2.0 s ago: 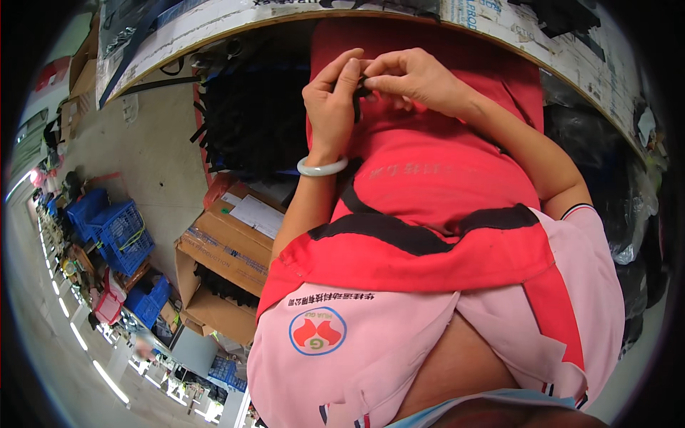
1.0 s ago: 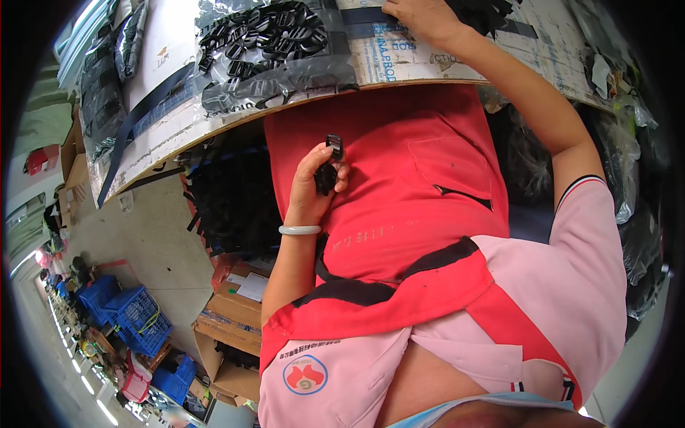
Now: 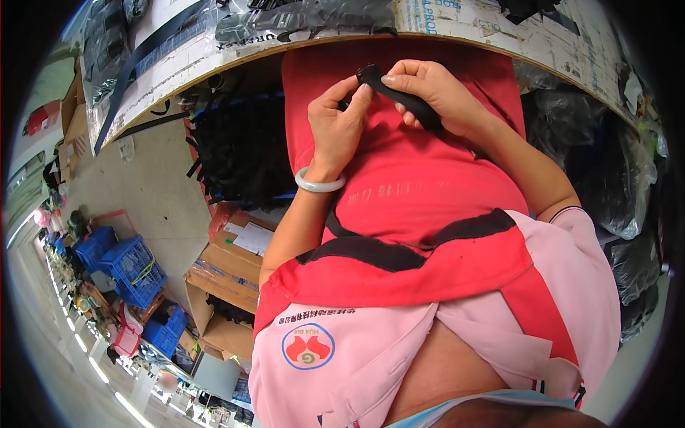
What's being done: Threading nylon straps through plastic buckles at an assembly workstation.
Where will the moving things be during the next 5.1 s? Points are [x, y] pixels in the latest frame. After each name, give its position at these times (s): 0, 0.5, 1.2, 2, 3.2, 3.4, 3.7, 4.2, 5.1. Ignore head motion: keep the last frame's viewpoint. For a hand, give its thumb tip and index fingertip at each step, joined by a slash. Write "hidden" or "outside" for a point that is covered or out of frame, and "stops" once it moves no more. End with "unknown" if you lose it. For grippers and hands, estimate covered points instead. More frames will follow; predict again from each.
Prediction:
bundle of black nylon straps: [531, 9] [531, 9] [531, 9] [531, 9] [531, 9] [531, 9] [531, 9] outside outside
black nylon strap: [411, 103] [408, 101] [407, 98] [380, 92] hidden hidden hidden hidden hidden
handful of black plastic buckles: [344, 105] [344, 105] [360, 114] hidden [340, 148] [335, 147] [333, 136] [339, 122] [348, 125]
black plastic buckle: hidden hidden hidden hidden hidden [341, 111] [342, 97] [351, 85] [367, 96]
left hand: [369, 89]/[371, 81] [369, 89]/[366, 80] [375, 97]/[373, 87] [364, 82]/[366, 75] [321, 101]/[368, 107] [307, 96]/[351, 100] [334, 100]/[346, 106] [337, 91]/[352, 93] [352, 91]/[365, 101]
right hand: [389, 78]/[391, 90] [383, 74]/[384, 85] [382, 66]/[373, 74] [381, 89]/[396, 98] [355, 129]/[349, 121] [354, 107]/[357, 108] [371, 87]/[373, 85] outside outside

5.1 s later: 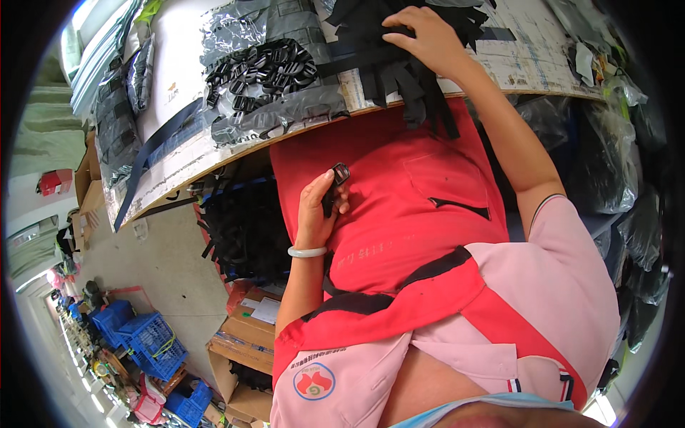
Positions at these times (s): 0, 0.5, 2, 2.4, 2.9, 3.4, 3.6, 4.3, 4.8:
bundle of black nylon straps: [407, 51] [396, 76] stops
black nylon strap: hidden [431, 44] [357, 163] [360, 169] [348, 161] [339, 158] [340, 162] [303, 213] hidden
handful of black plastic buckles: [329, 201] [324, 194] [325, 187] [326, 187] [330, 192] [309, 181] [310, 181] [275, 235] [242, 252]
black plastic buckle: [339, 173] [331, 153] [325, 145] [331, 145] [331, 147] [330, 148] [333, 152] [302, 216] hidden
left hand: [326, 172]/[339, 178] [322, 164]/[331, 168] [318, 154]/[335, 152] [322, 155]/[335, 151] [328, 157]/[327, 149] [324, 159]/[321, 151] [328, 165]/[326, 156] [294, 224]/[296, 219] [232, 250]/[233, 236]
right hand: [391, 44]/[388, 28] [420, 49]/[415, 49] [338, 148]/[331, 142] [340, 154]/[334, 144] [347, 154]/[356, 157] [344, 148]/[346, 143] [343, 140]/[336, 143] [304, 204]/[310, 208] [348, 40]/[352, 33]

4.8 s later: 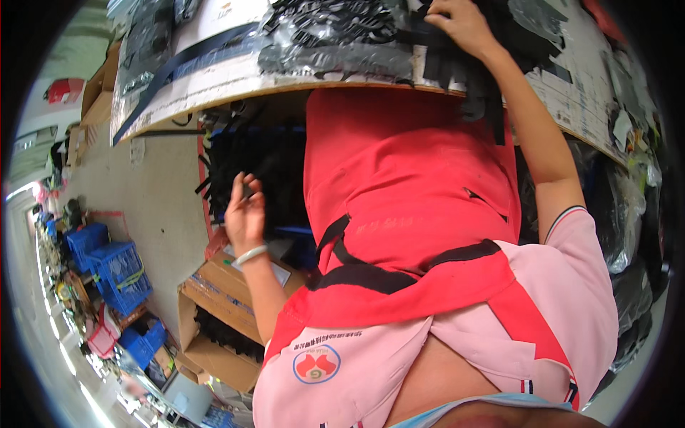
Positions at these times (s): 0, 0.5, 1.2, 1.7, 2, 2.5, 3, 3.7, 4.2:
black nylon strap: hidden [379, 137] [389, 154] [392, 157] [397, 152] [398, 148] [383, 137] [338, 157] hidden
handful of black plastic buckles: [247, 192] [343, 152] [342, 148] [342, 147] hidden hidden hidden hidden hidden
black plastic buckle: hidden [346, 137] [355, 139] [357, 138] [364, 135] [370, 125] [371, 121] [305, 184] hidden
left hand: [237, 187]/[241, 173] [344, 135]/[348, 124] [363, 141]/[363, 133] [362, 142]/[361, 125] [360, 144]/[367, 123] [357, 132]/[350, 116] [364, 123]/[369, 119] [292, 184]/[299, 177] [319, 151]/[320, 129]
right hand: [432, 18]/[438, 14] [377, 132]/[377, 137] [373, 140]/[378, 150] [376, 142]/[380, 152] [376, 132]/[380, 142] [378, 119]/[371, 125] [388, 129]/[389, 122] [398, 57]/[402, 57] [449, 9]/[444, 2]

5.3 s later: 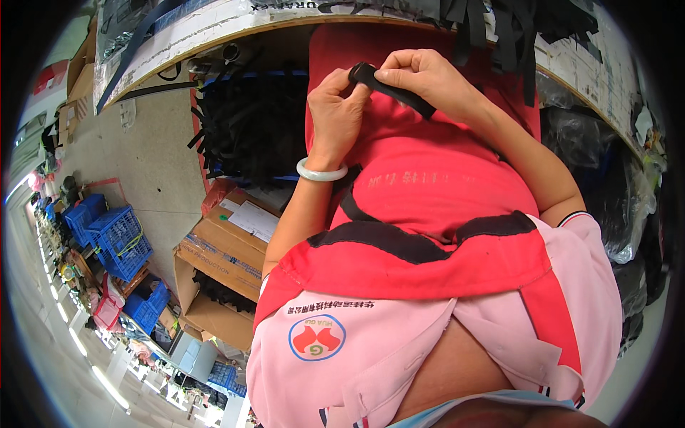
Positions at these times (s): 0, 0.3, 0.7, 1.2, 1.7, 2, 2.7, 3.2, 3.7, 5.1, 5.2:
black nylon strap: [402, 95] [403, 93] [403, 85] [405, 82] [378, 88] [372, 90] [374, 103] [371, 105] [374, 100] [422, 45] [426, 49]
left hand: [368, 79]/[369, 79] [371, 79]/[372, 70] [373, 80]/[372, 76] [363, 78]/[375, 70] [368, 96]/[374, 90] [298, 33]/[288, 24] [320, 103]/[319, 99] outside outside [368, 22]/[387, 21] [368, 29]/[391, 29]
right hand: [379, 75]/[383, 85] [381, 71]/[383, 83] [382, 60]/[377, 65] [390, 58]/[381, 60] [382, 82]/[374, 75] [379, 85]/[373, 81] [386, 102]/[385, 102] [382, 106]/[380, 99] [388, 101]/[384, 96] [407, 48]/[404, 33] [410, 56]/[407, 42]

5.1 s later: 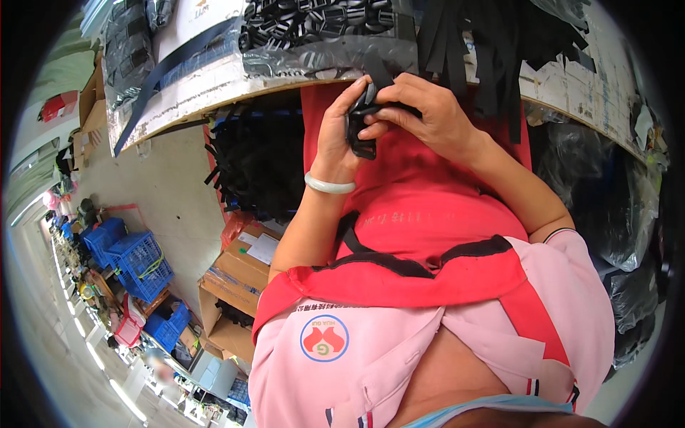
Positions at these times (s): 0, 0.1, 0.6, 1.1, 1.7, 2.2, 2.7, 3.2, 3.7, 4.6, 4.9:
black nylon strap: [401, 107] [406, 110] [401, 99] [399, 107] [400, 101] [409, 132] [411, 131] [378, 109] [383, 121] [390, 132] [389, 143]
handful of black plastic buckles: [362, 126] [364, 134] [361, 146] [354, 149] [368, 148] [359, 138] [357, 136] [363, 153] [367, 150] [370, 148] [369, 156]
black plastic buckle: hidden hidden [371, 105] [369, 111] [368, 104] [367, 100] [377, 113] [372, 115] [376, 106] [380, 117] [384, 129]
left hand: [352, 83]/[370, 80] [354, 88]/[375, 85] [345, 113]/[353, 110] [347, 117]/[356, 112] [374, 122]/[380, 112] [370, 121]/[371, 111] [374, 123]/[372, 112] [359, 116]/[377, 123] [367, 118]/[380, 113] [375, 130]/[372, 116] [375, 137]/[376, 125]
right hand: [388, 112]/[384, 97] [392, 119]/[388, 105] [389, 113]/[390, 110] [386, 121]/[387, 118] [393, 115]/[389, 115] [395, 110]/[393, 125] [393, 100]/[378, 104] [391, 126]/[379, 106] [387, 115]/[381, 105] [390, 123]/[401, 132] [391, 117]/[392, 128]

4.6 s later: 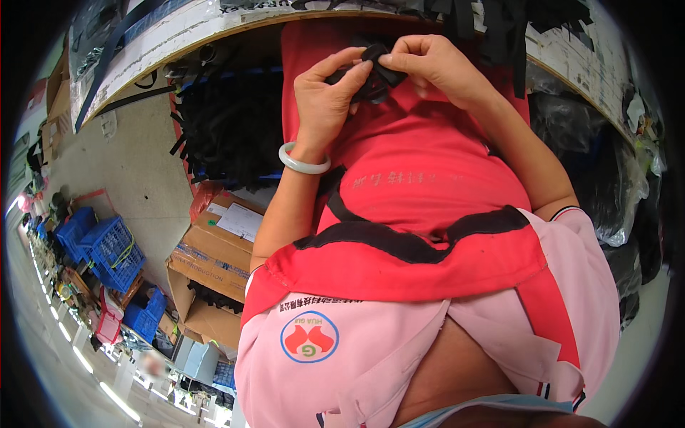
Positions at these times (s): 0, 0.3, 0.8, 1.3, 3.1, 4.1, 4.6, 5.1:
black nylon strap: [385, 71] [384, 82] [176, 106] [308, 110] hidden hidden hidden hidden
black nylon strap: hidden hidden hidden hidden [456, 27] [424, 100] [427, 98] [419, 101]
handful of black plastic buckles: [362, 88] [361, 96] [351, 119] [336, 151] [340, 111] [342, 88] [346, 90] [334, 89]
black plastic buckle: [375, 55] [379, 67] [194, 131] [283, 80] hidden hidden hidden hidden
black plastic buckle: hidden hidden hidden hidden [346, 78] [367, 70] [372, 67] [373, 65]
left hand: [369, 66]/[365, 53] [368, 74]/[369, 62] [350, 98]/[346, 82] [343, 135]/[341, 127] [331, 81]/[346, 79] [370, 81]/[366, 71] [372, 80]/[367, 66] [362, 79]/[356, 65]
right hand: [386, 60]/[398, 72] [387, 54]/[387, 68] [180, 51]/[198, 51] [258, 50]/[265, 44] [479, 9]/outside [394, 75]/[397, 91] [395, 66]/[394, 80] [384, 56]/[375, 64]

